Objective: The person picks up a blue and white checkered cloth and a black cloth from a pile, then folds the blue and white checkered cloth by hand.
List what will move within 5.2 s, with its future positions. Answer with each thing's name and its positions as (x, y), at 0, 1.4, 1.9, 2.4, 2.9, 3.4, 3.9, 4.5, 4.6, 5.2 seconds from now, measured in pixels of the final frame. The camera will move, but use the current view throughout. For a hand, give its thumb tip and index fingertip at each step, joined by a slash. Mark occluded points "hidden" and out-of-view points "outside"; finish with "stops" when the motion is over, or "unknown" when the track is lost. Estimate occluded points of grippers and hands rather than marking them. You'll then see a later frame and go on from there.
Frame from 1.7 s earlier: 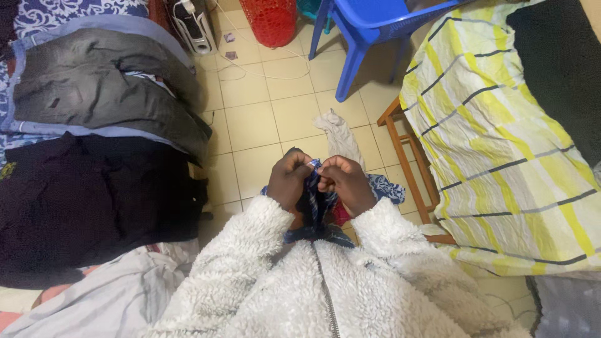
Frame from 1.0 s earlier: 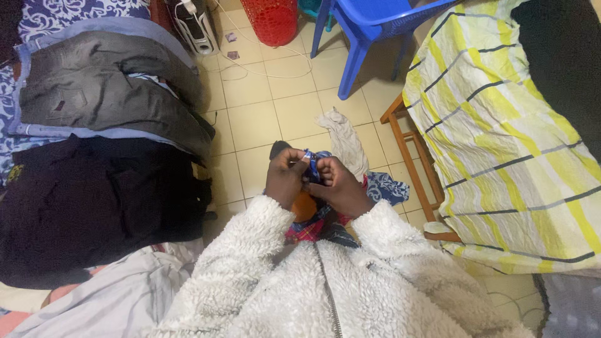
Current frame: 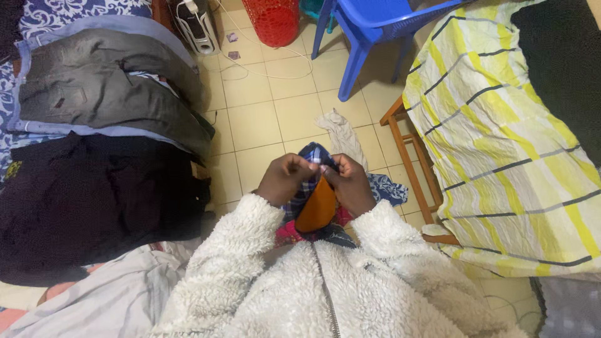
left hand: (314, 166)/(310, 169) (295, 156)/(294, 164) (316, 164)/(309, 168) (322, 175)/(314, 179) (316, 173)/(317, 179) (316, 172)/(316, 177) (315, 174)/(316, 176) (318, 170)/(315, 184) (319, 170)/(309, 186) (315, 167)/(318, 176)
right hand: (323, 168)/(321, 164) (332, 167)/(338, 155) (330, 169)/(336, 156) (331, 170)/(336, 157) (332, 171)/(335, 157) (332, 170)/(329, 161) (323, 174)/(326, 164) (319, 177)/(320, 168) (319, 179)/(319, 171) (327, 168)/(327, 159)

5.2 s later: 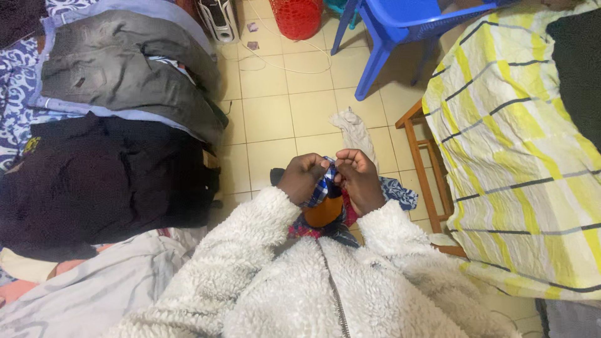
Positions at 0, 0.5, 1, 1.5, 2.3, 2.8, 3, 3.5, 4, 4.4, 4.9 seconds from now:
blue and white checkered shirt with dark trim: (324, 190) (318, 179) (315, 177) (316, 176) (317, 178) (316, 178) (315, 176) (312, 173) (312, 185) (313, 197) (320, 195)
left hand: (327, 163)/(328, 173) (314, 149)/(316, 160) (307, 144)/(312, 151) (304, 142)/(309, 150) (300, 144)/(306, 152) (299, 143)/(306, 150) (300, 142)/(306, 151) (298, 141)/(303, 152) (296, 144)/(299, 148) (317, 165)/(318, 165) (331, 170)/(329, 169)
right hand: (338, 165)/(339, 156) (321, 185)/(326, 172) (321, 186)/(326, 175) (339, 169)/(346, 166) (326, 194)/(329, 190) (336, 173)/(341, 171) (335, 174)/(339, 171) (315, 182)/(321, 179) (315, 183)/(318, 180) (325, 172)/(326, 170) (337, 165)/(338, 163)

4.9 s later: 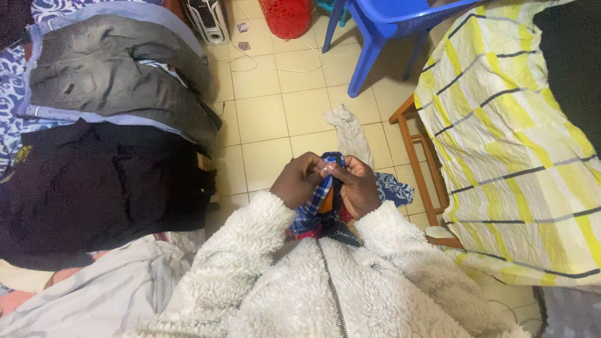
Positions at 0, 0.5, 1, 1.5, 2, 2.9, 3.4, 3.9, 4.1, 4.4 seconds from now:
blue and white checkered shirt with dark trim: (316, 197) (320, 193) (320, 191) (320, 194) (320, 196) (316, 196) (321, 203) (325, 183) (328, 176) (333, 173)
left hand: (326, 171)/(324, 171) (324, 167)/(323, 169) (325, 170)/(323, 167) (325, 170)/(322, 172) (323, 171)/(324, 174) (322, 163)/(325, 169) (338, 173)/(338, 179) (311, 143)/(315, 157) (308, 152)/(312, 148) (308, 146)/(308, 133)
right hand: (332, 166)/(333, 164) (336, 165)/(333, 164) (333, 171)/(330, 164) (342, 169)/(335, 166) (333, 172)/(334, 168) (335, 172)/(334, 166) (338, 162)/(330, 164) (340, 173)/(330, 159) (349, 179)/(336, 167) (362, 176)/(348, 169)

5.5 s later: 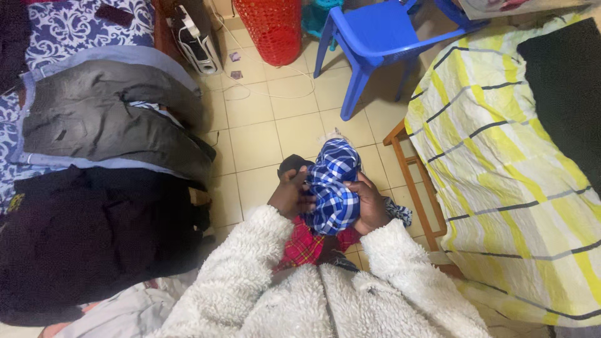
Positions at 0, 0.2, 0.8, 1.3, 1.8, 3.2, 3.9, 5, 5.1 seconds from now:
blue and white checkered shirt with dark trim: (332, 188) (341, 183) (354, 160) (358, 146) (369, 146) (367, 152) (392, 150) (370, 156) (368, 158)
left hand: (304, 170)/(295, 173) (314, 163)/(295, 158) (347, 138)/(338, 120) (356, 146)/(358, 127) (363, 143)/(375, 121) (358, 138)/(374, 127) (374, 143)/(374, 112) (362, 142)/(361, 137) (358, 139)/(360, 135)
right hand: (349, 184)/(335, 163) (362, 183)/(345, 163) (370, 179)/(361, 171) (385, 149)/(382, 146) (389, 136)/(377, 130) (375, 146)/(367, 128) (410, 137)/(419, 132) (402, 143)/(413, 130) (397, 154)/(403, 128)

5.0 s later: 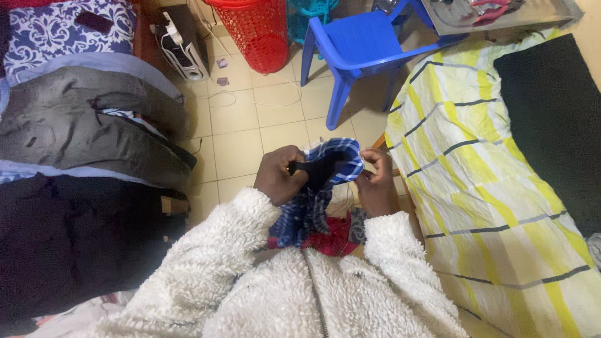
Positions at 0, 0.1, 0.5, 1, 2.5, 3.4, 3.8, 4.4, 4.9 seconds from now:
blue and white checkered shirt with dark trim: (315, 186) (310, 189) (302, 189) (306, 186) (316, 184) (316, 182) (318, 179) (319, 178) (324, 182)
left hand: (301, 173)/(300, 168) (296, 170)/(297, 165) (277, 172)/(287, 161) (270, 163)/(273, 140) (290, 161)/(295, 165) (309, 167)/(308, 167) (312, 165)/(304, 171) (307, 157)/(306, 166) (299, 155)/(302, 166)
right hand: (352, 171)/(364, 158) (346, 183)/(350, 157) (333, 181)/(335, 173) (338, 173)/(348, 156) (356, 157)/(359, 178) (327, 164)/(322, 161) (333, 157)/(321, 160) (347, 153)/(333, 154) (363, 151)/(348, 148)

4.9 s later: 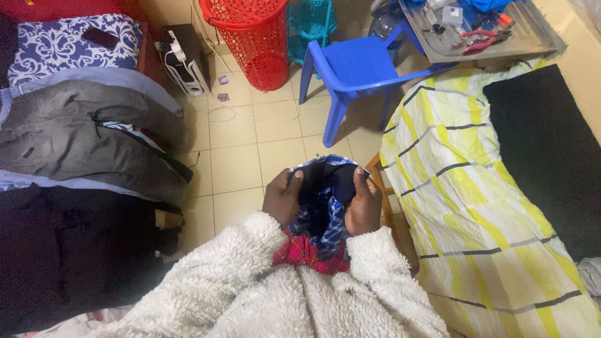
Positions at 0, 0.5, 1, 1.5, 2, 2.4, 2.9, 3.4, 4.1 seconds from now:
blue and white checkered shirt with dark trim: (323, 199) (313, 201) (315, 194) (316, 209) (310, 211) (306, 205) stops
left hand: (300, 172)/(301, 182) (312, 177)/(312, 188) (325, 196)/(324, 175) (324, 197)/(325, 184) (320, 194)/(322, 191) (307, 188)/(312, 185) (310, 193)/(316, 192) (300, 180)/(304, 183) (310, 189)/(309, 186)
right hand: (362, 169)/(347, 166) (320, 186)/(321, 184) (326, 180)/(326, 179) (327, 180)/(335, 169) (331, 178)/(326, 174) (316, 189)/(319, 177) (315, 187)/(318, 181) stops

